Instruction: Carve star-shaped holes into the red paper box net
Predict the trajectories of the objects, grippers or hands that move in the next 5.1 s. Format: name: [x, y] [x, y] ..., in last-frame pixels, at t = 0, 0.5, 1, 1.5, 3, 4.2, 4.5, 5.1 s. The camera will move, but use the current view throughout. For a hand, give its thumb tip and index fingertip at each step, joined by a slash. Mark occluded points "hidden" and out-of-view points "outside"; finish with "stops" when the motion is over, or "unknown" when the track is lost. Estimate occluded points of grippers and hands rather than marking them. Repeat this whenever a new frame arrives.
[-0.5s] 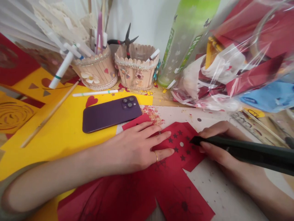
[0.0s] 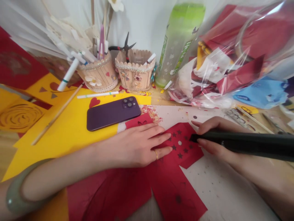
red paper box net: [155, 168] [149, 169] [152, 133] [157, 127] [153, 126] stops
dark green craft knife: [243, 142] outside hidden [284, 165] [216, 155] [218, 138] [216, 150] [209, 149]
left hand: [159, 152]/[170, 148] [145, 132]/[146, 107] [163, 97]/[180, 93] [160, 144]/[162, 144] [163, 145]/[158, 146] [157, 164]/[167, 146] [164, 148]/[161, 145] [163, 148]/[165, 144]
right hand: [198, 137]/[200, 136] [206, 145]/[210, 145] [223, 184]/[224, 183] [197, 147]/[195, 144] [178, 145]/[176, 147] [182, 135]/[184, 131] [177, 141]/[178, 139] [176, 140]/[179, 139]

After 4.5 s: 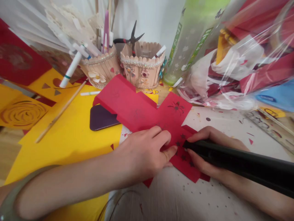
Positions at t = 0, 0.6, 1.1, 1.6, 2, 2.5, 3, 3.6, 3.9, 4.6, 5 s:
red paper box net: [162, 126] [161, 126] [160, 127] [159, 128] [159, 127] [162, 131] [158, 135] [164, 139] [180, 144] [177, 138] [174, 130]
dark green craft knife: [240, 163] [229, 160] [224, 166] [225, 168] [226, 167] [261, 146] [236, 174] [261, 156] hidden hidden [253, 155]
left hand: [172, 154]/[169, 150] [171, 153]/[173, 149] [172, 152]/[171, 150] [169, 153]/[169, 151] [172, 155]/[169, 151] [170, 164]/[171, 162] [161, 165]/[160, 164] [167, 214]/[165, 180] unknown
right hand: [188, 147]/[190, 145] [187, 146]/[190, 144] [186, 148]/[190, 148] [188, 148]/[190, 150] [187, 149]/[191, 151] [221, 136]/[226, 134] [184, 158]/[187, 159] [207, 143]/[216, 138] unknown

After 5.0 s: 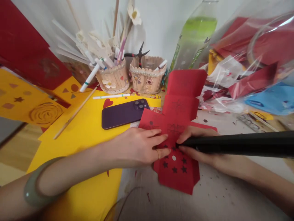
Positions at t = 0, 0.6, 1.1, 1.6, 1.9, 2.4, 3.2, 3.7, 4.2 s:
dark green craft knife: [238, 144] [226, 149] [224, 154] [223, 160] [223, 161] [224, 162] [220, 159] [228, 146] [223, 167]
left hand: [160, 150]/[167, 150] [160, 152]/[168, 152] [162, 153]/[170, 152] [160, 152]/[169, 152] [160, 152]/[170, 152] [161, 153]/[169, 152] [162, 154]/[171, 152] [163, 157]/[173, 153] [166, 163]/[173, 155]
right hand: [179, 147]/[180, 146] [180, 152]/[179, 148] [180, 151]/[179, 150] [182, 152]/[182, 154] [183, 152]/[183, 155] [182, 152]/[181, 155] [183, 151]/[183, 154] [191, 143]/[194, 140] [185, 156]/[186, 154]

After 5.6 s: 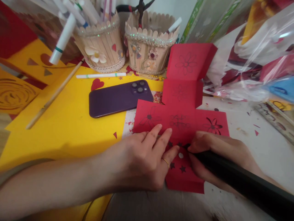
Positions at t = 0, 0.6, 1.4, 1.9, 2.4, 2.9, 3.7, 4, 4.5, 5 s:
red paper box net: [178, 122] [182, 123] [186, 147] [187, 138] [185, 138] [184, 137] [182, 137] [183, 137] [183, 136] [191, 151]
dark green craft knife: [239, 177] [292, 139] hidden [255, 186] [235, 185] [226, 183] [221, 183] [219, 188] [230, 180] outside
left hand: [170, 158]/[177, 147] [169, 155]/[177, 148] [154, 180]/[163, 152] [155, 179]/[165, 151] [155, 180]/[164, 151] [155, 178]/[164, 151] [155, 176]/[165, 150] [154, 176]/[165, 150] [154, 177]/[164, 150] [165, 170]/[159, 137]
right hand: [192, 151]/[195, 157] [220, 127]/[226, 127] outside [177, 163]/[180, 163] [176, 162]/[177, 164] [176, 159]/[176, 162] [174, 161]/[177, 163] [174, 161]/[176, 164] [178, 156]/[182, 159] [207, 143]/[214, 142]

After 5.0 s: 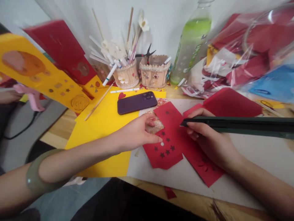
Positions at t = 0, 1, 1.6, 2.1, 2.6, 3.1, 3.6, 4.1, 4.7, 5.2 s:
red paper box net: [181, 130] [192, 134] [191, 137] [164, 105] [157, 116] [158, 116] [157, 117] stops
dark green craft knife: [239, 125] [256, 124] [250, 124] [238, 119] [227, 114] [213, 121] [204, 124] [205, 127] [204, 124] [202, 124]
left hand: [163, 141]/[161, 125] [179, 157]/[175, 133] [182, 143]/[178, 137] [168, 122]/[168, 125] [165, 137]/[160, 140] [162, 129]/[167, 129] [160, 128]/[166, 129] [159, 129]/[166, 130] stops
right hand: [186, 121]/[191, 121] [194, 121]/[199, 121] [194, 121]/[198, 122] unknown

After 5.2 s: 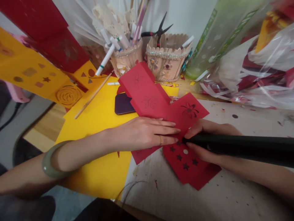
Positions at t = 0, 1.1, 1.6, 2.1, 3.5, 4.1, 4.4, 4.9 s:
dark green craft knife: [239, 147] [243, 137] [268, 128] [245, 153] [233, 153] [232, 154] [231, 157] [231, 158]
left hand: [165, 141]/[176, 142] [167, 141]/[176, 141] [177, 135]/[181, 129] [176, 136]/[183, 137] [174, 138]/[184, 135] stops
right hand: [186, 142]/[188, 141] [196, 132]/[199, 131] [212, 125]/[207, 127] [202, 136]/[204, 133] [200, 139]/[203, 136] [200, 140]/[203, 137] [200, 141]/[200, 140] [202, 142]/[202, 142]

